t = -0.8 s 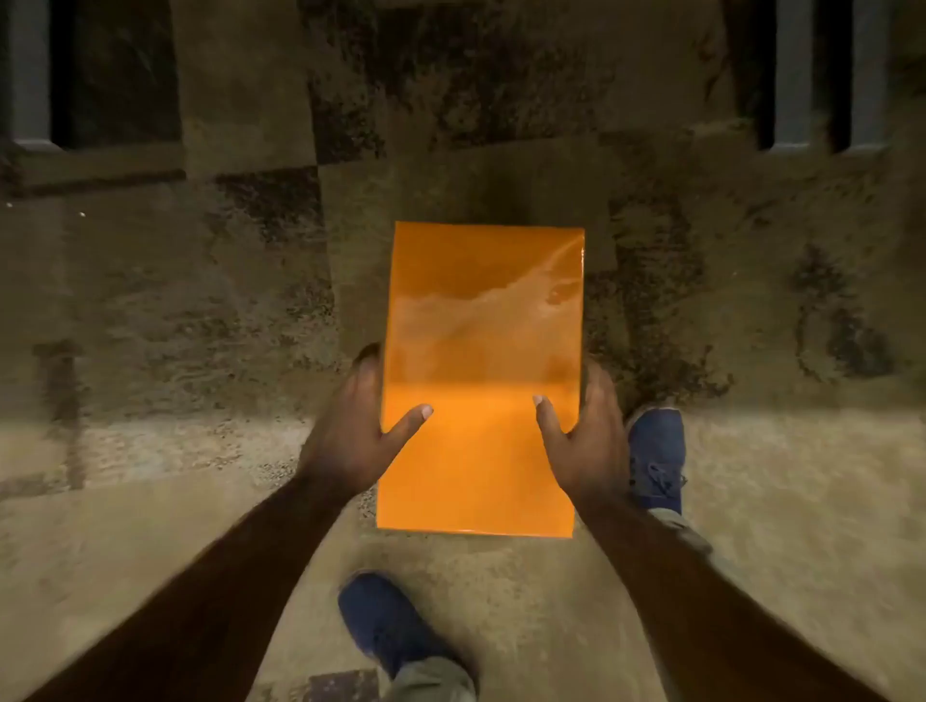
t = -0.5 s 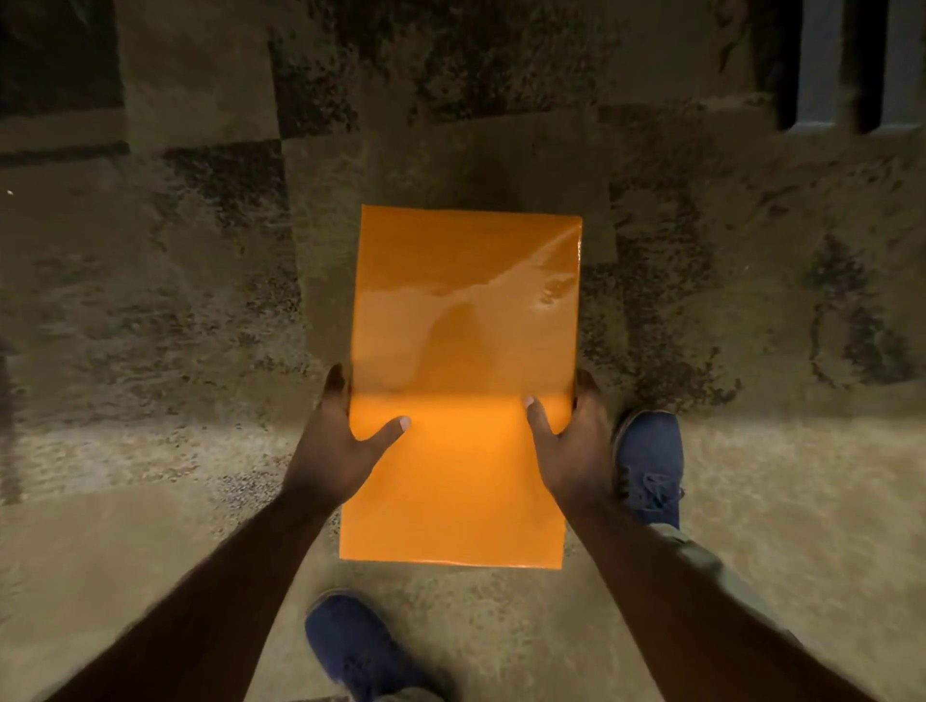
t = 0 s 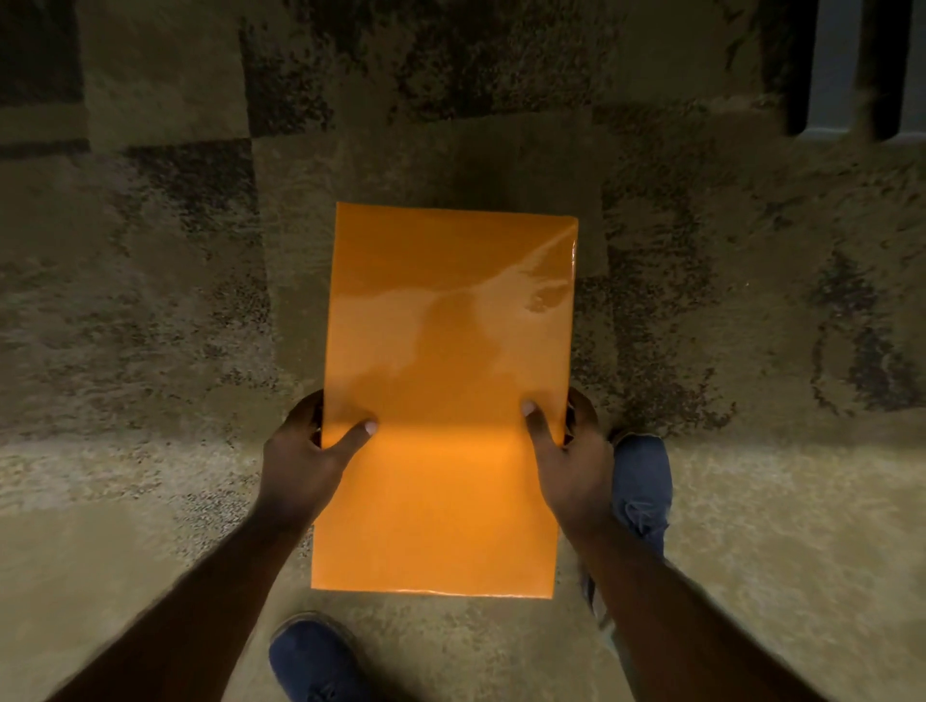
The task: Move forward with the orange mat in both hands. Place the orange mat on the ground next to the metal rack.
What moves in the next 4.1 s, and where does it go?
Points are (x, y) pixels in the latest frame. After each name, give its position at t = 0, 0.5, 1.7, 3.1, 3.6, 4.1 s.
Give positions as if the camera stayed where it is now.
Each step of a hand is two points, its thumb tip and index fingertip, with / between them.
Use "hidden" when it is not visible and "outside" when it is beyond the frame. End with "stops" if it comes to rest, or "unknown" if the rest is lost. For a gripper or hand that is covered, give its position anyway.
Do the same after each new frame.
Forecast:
glossy orange box-shaped mat: (446, 400) (536, 265) (606, 192) hidden (722, 9) outside
left hand: (373, 422)/(347, 390) (464, 286)/(421, 244) (503, 235)/(449, 231) unknown
right hand: (528, 405)/(545, 387) (631, 267)/(648, 252) (727, 243)/(717, 251) unknown

